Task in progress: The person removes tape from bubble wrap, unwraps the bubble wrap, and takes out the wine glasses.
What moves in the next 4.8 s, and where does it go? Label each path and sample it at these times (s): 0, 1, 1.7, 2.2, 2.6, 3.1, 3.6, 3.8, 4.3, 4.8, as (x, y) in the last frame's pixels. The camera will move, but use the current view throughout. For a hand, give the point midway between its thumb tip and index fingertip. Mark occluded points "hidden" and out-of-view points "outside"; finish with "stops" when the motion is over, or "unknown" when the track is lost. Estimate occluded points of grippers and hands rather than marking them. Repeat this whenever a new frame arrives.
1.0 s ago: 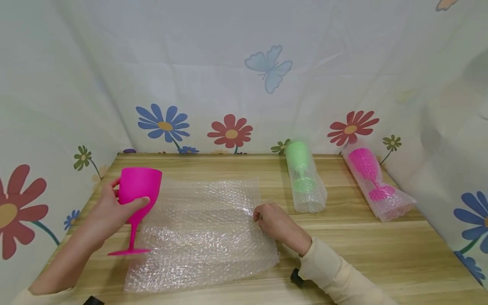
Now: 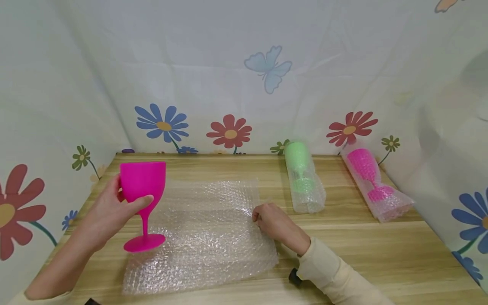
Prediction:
pink plastic wine glass: (144, 200) (149, 177) (147, 164) (144, 156) (143, 147) (138, 140) (133, 139) (133, 140) (139, 143) (142, 146)
left hand: (141, 183) (142, 166) (140, 156) (141, 148) (140, 142) (135, 136) (130, 134) (130, 134) (135, 137) (139, 141)

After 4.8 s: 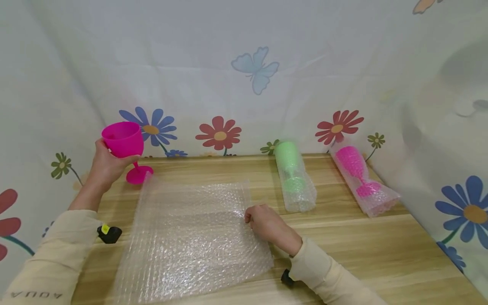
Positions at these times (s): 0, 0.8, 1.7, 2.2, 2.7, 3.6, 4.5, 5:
clear bubble wrap sheet: (194, 237) (194, 238) (194, 238) (194, 238) (194, 238) (203, 224) (221, 199) (225, 195)
right hand: (245, 221) (245, 221) (246, 221) (245, 221) (246, 221) (250, 212) (261, 192) (263, 187)

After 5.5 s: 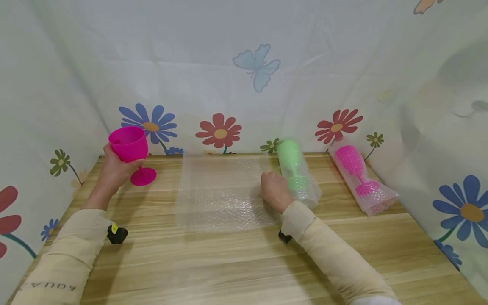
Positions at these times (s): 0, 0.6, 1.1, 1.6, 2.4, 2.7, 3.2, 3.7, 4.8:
green wine glass in bubble wrap: (297, 173) (297, 173) (297, 173) (297, 173) (305, 174) (311, 175) (319, 174) (323, 173) (327, 183)
right hand: (263, 184) (264, 182) (265, 182) (269, 182) (295, 167) (301, 166) (306, 173) (315, 168) (322, 178)

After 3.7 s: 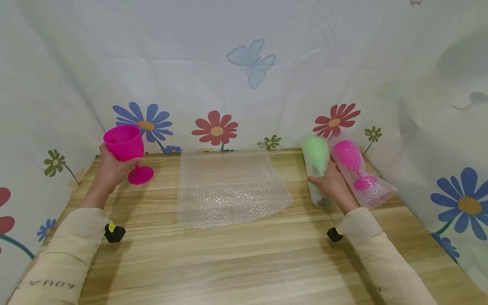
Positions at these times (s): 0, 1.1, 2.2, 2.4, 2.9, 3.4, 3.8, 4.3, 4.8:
green wine glass in bubble wrap: (319, 169) (321, 180) (268, 224) (259, 233) (240, 254) (226, 265) (223, 265) stops
left hand: (124, 149) (124, 149) (124, 149) (124, 149) (123, 149) (124, 149) (123, 149) (127, 160) (135, 182)
right hand: (313, 164) (318, 175) (269, 219) (263, 226) (251, 251) (239, 267) (236, 270) (234, 272) (233, 274)

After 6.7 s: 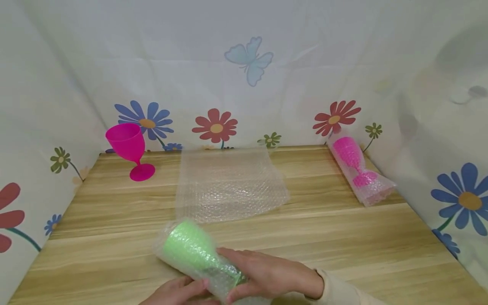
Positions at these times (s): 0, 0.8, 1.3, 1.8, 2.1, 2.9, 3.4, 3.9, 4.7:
green wine glass in bubble wrap: (206, 262) (194, 263) (176, 259) (166, 252) (161, 243) (161, 239) (164, 237) (163, 242) (166, 242)
left hand: (207, 278) (196, 267) (183, 261) (172, 256) (156, 244) (150, 235) (153, 235) (156, 235) (159, 238)
right hand: (215, 270) (202, 269) (190, 272) (187, 248) (180, 238) (166, 241) (166, 244) (165, 244) (165, 240)

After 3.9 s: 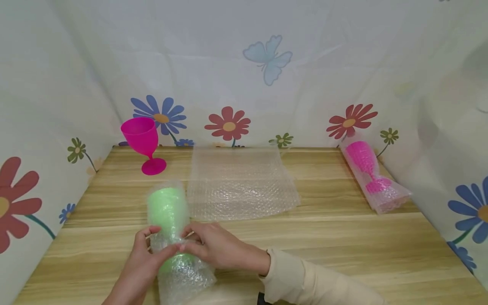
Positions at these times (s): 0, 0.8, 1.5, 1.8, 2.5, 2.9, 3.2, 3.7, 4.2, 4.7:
green wine glass in bubble wrap: (175, 238) (178, 239) (176, 240) (177, 240) (179, 241) (179, 242) (177, 243) (175, 244) (174, 244) (168, 244)
left hand: (168, 231) (171, 233) (166, 229) (167, 227) (169, 229) (170, 230) (170, 228) (169, 234) (162, 232) (162, 222)
right hand: (177, 241) (178, 236) (178, 236) (178, 235) (186, 236) (179, 241) (187, 243) (187, 241) (179, 240) (187, 232)

